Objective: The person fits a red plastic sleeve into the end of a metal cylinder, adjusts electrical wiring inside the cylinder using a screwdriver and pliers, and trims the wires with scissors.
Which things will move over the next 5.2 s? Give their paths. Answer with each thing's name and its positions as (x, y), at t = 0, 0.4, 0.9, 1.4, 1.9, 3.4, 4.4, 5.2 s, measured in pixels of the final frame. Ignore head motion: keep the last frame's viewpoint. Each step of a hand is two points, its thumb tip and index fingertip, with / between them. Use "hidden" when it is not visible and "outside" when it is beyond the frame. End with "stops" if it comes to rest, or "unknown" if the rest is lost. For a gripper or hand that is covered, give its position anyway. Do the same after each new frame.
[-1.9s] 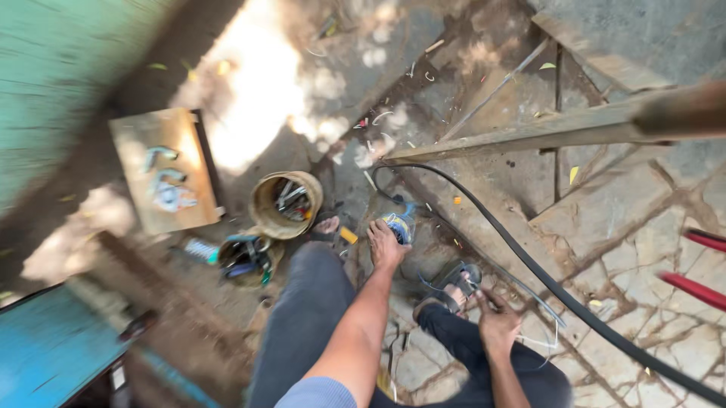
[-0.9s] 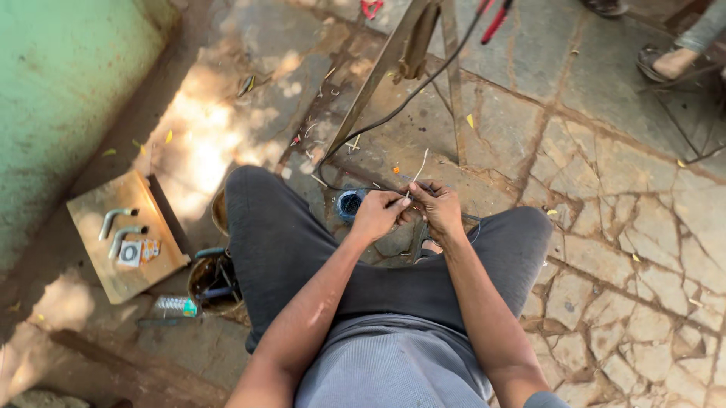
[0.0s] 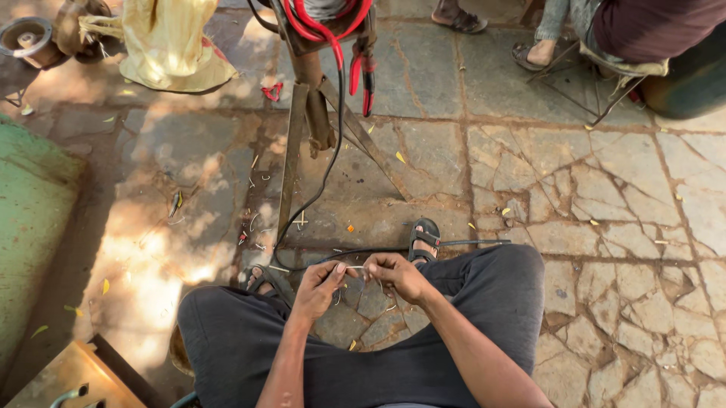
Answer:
thin white wire: (355, 267) (379, 261) (380, 266) (378, 262) (375, 260) outside (307, 45) (306, 46)
black cable with red leads: (322, 187) (322, 187) (322, 187) (322, 187) (322, 187) (357, 198) (356, 183) (352, 176)
left hand: (346, 266)/(354, 277) (368, 281)/(375, 296) (365, 273)/(384, 285) (374, 275)/(384, 274) (374, 268)/(383, 269) (297, 9)/(257, 4) (312, 55)/(310, 77) (308, 52)/(323, 73)
right hand: (371, 265)/(368, 273) (385, 251)/(377, 261) (390, 260)/(384, 260) (386, 256)/(380, 257) (384, 242)/(374, 250) (351, 91)/(345, 54) (355, 30)/(337, 19) (347, 35)/(328, 20)

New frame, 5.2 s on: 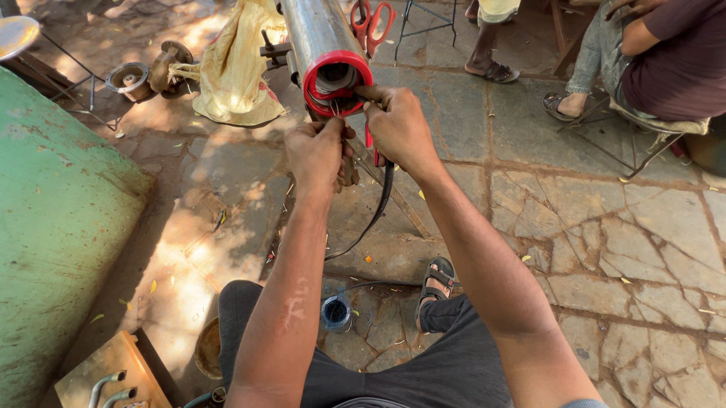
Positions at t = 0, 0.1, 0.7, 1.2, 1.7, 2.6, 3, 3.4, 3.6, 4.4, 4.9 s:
thin white wire: (336, 111) hidden hidden hidden hidden hidden hidden hidden hidden (372, 75) (372, 75)
black cable with red leads: (375, 218) (376, 216) (375, 215) (373, 211) (372, 220) (443, 259) stops
short piece of blue twine: hidden hidden hidden hidden hidden hidden hidden hidden hidden (395, 291) (419, 281)
left hand: (337, 116)/(348, 132) (336, 106)/(347, 121) (333, 107)/(341, 121) (334, 104)/(336, 122) (334, 104)/(331, 124) (313, 260)/(323, 269) (304, 246)/(318, 254) (293, 264)/(307, 269) (296, 261)/(310, 267) (397, 292)/(390, 287) (403, 285)/(406, 293)
right hand: (370, 103)/(356, 89) (369, 104)/(356, 90) (367, 113)/(356, 92) (368, 119)/(358, 90) (368, 126)/(359, 93) (415, 301)/(423, 295) (407, 366)/(411, 354) (396, 359)/(400, 352) (395, 360)/(399, 354) (402, 288)/(405, 285) (463, 240)/(447, 236)

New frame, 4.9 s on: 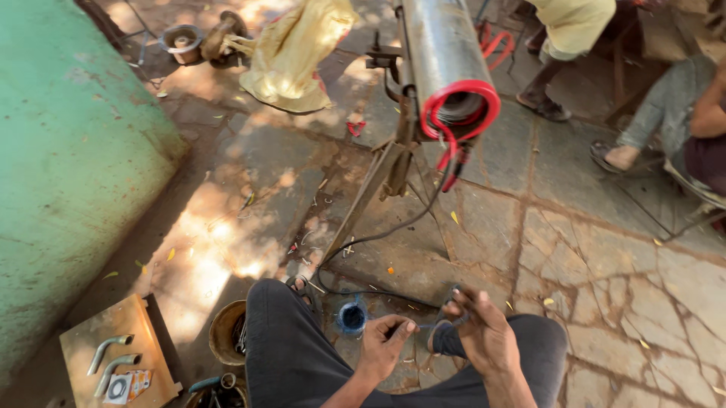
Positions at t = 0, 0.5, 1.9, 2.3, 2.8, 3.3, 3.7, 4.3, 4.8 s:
thin white wire: (442, 138) (442, 138) hidden hidden hidden hidden hidden (432, 155) (391, 142)
black cable with red leads: (408, 223) (408, 223) (410, 210) (408, 213) (408, 212) (409, 203) (410, 202) stops
short piece of blue twine: (429, 324) (432, 310) hidden hidden hidden hidden hidden hidden hidden
left hand: (412, 324)/(413, 331) (422, 317)/(421, 311) (422, 102)/(409, 72) (419, 108)/(411, 75) (421, 104)/(415, 75) (415, 128)/(415, 133) (433, 133)/(420, 154) (430, 164)/(419, 188) (394, 173)/(405, 184)
right hand: (480, 295)/(465, 287) (453, 290)/(461, 264) (445, 123)/(452, 122) (446, 124)/(450, 119) (442, 122)/(444, 118) (429, 132)/(442, 120) (437, 129)/(441, 117) (435, 123)/(441, 113) (433, 111)/(432, 105)

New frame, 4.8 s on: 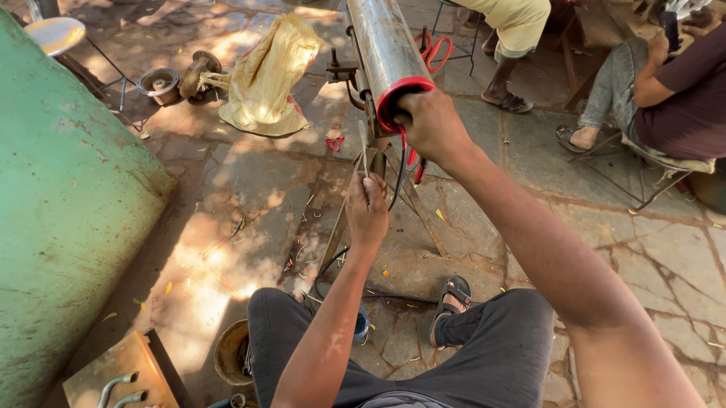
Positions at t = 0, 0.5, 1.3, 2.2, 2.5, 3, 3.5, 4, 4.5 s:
thin white wire: (363, 147) (355, 153) (356, 144) (354, 133) (348, 137) (351, 148) (402, 140) (395, 132) (395, 121)
black cable with red leads: (394, 201) (373, 232) (380, 247) (349, 244) (341, 254) (389, 207) (407, 218) (412, 211) (355, 250)
short piece of blue twine: hidden hidden hidden (393, 148) (388, 147) (387, 153) (420, 171) (424, 165) (428, 153)
left hand: (371, 176)/(382, 185) (403, 162)/(385, 172) (404, 155)/(389, 158) (399, 154)/(376, 163) (383, 160)/(371, 167) (363, 164)/(364, 180) (401, 156)/(390, 179) (394, 145)/(397, 178) (397, 123)/(405, 150)
right hand: (399, 117)/(398, 111) (396, 134)/(395, 127) (431, 129)/(431, 126) (407, 172)/(401, 158) (393, 169)/(392, 152) (397, 164)/(408, 151) (416, 142)/(421, 132) stops

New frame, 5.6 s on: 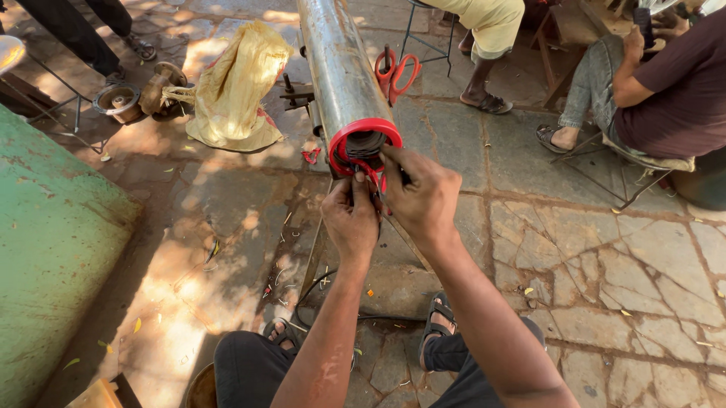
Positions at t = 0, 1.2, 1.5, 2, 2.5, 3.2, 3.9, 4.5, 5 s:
thin white wire: hidden hidden hidden hidden (332, 202) (257, 182) (287, 88) (275, 89) (276, 96)
black cable with red leads: (326, 275) (325, 274) (326, 273) (321, 276) (319, 283) (351, 259) (364, 247) stops
left hand: (360, 172)/(375, 192) (366, 175)/(375, 197) (366, 174)/(375, 193) (363, 170)/(372, 192) (369, 196)/(365, 212) (300, 172)/(307, 191) (301, 103)/(305, 110) (279, 100)/(274, 101) (276, 103)/(277, 86)
right hand: (390, 155)/(388, 147) (373, 154)/(379, 155) (375, 150)/(383, 152) (372, 169)/(379, 157) (375, 156)/(381, 148) (367, 152)/(363, 145) (368, 163)/(368, 157) (367, 168)/(363, 163) (366, 169)/(358, 165)

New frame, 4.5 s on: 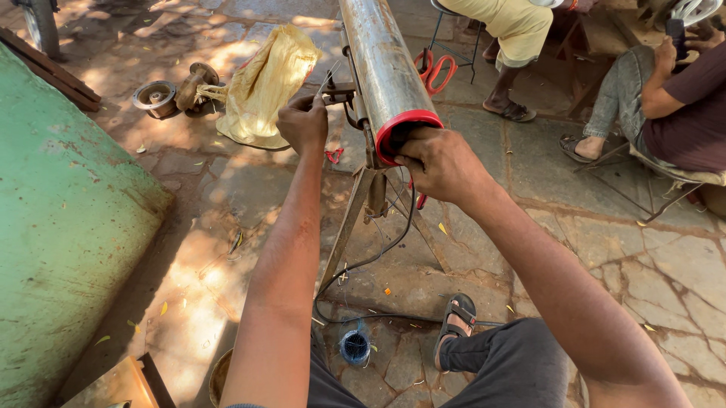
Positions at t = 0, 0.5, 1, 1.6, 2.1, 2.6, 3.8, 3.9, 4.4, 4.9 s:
thin white wire: (326, 82) (326, 90) (327, 99) stops
black cable with red leads: (397, 241) (397, 239) (398, 238) (350, 274) (353, 294) (354, 277) (408, 253) (412, 258) (371, 289) (398, 251)
short piece of blue twine: hidden hidden hidden (404, 173) (404, 171) (416, 168) (408, 230) (408, 229) (410, 208) hidden
left hand: (316, 96)/(312, 97) (313, 99)/(314, 83) (320, 115)/(327, 92) (415, 188)/(419, 190) (412, 179)/(411, 176) (413, 181)/(400, 176) (392, 185)/(403, 204) (382, 183)/(395, 207) (417, 235)/(422, 255) (379, 151)/(353, 132)
right hand: (402, 160)/(398, 155) (400, 162)/(393, 157) (400, 161)/(392, 158) (397, 153)/(391, 145) (414, 162)/(399, 151) (437, 170)/(432, 170) (395, 177)/(407, 148) (400, 173)/(404, 145) (415, 153)/(416, 142) (415, 158)/(418, 156)

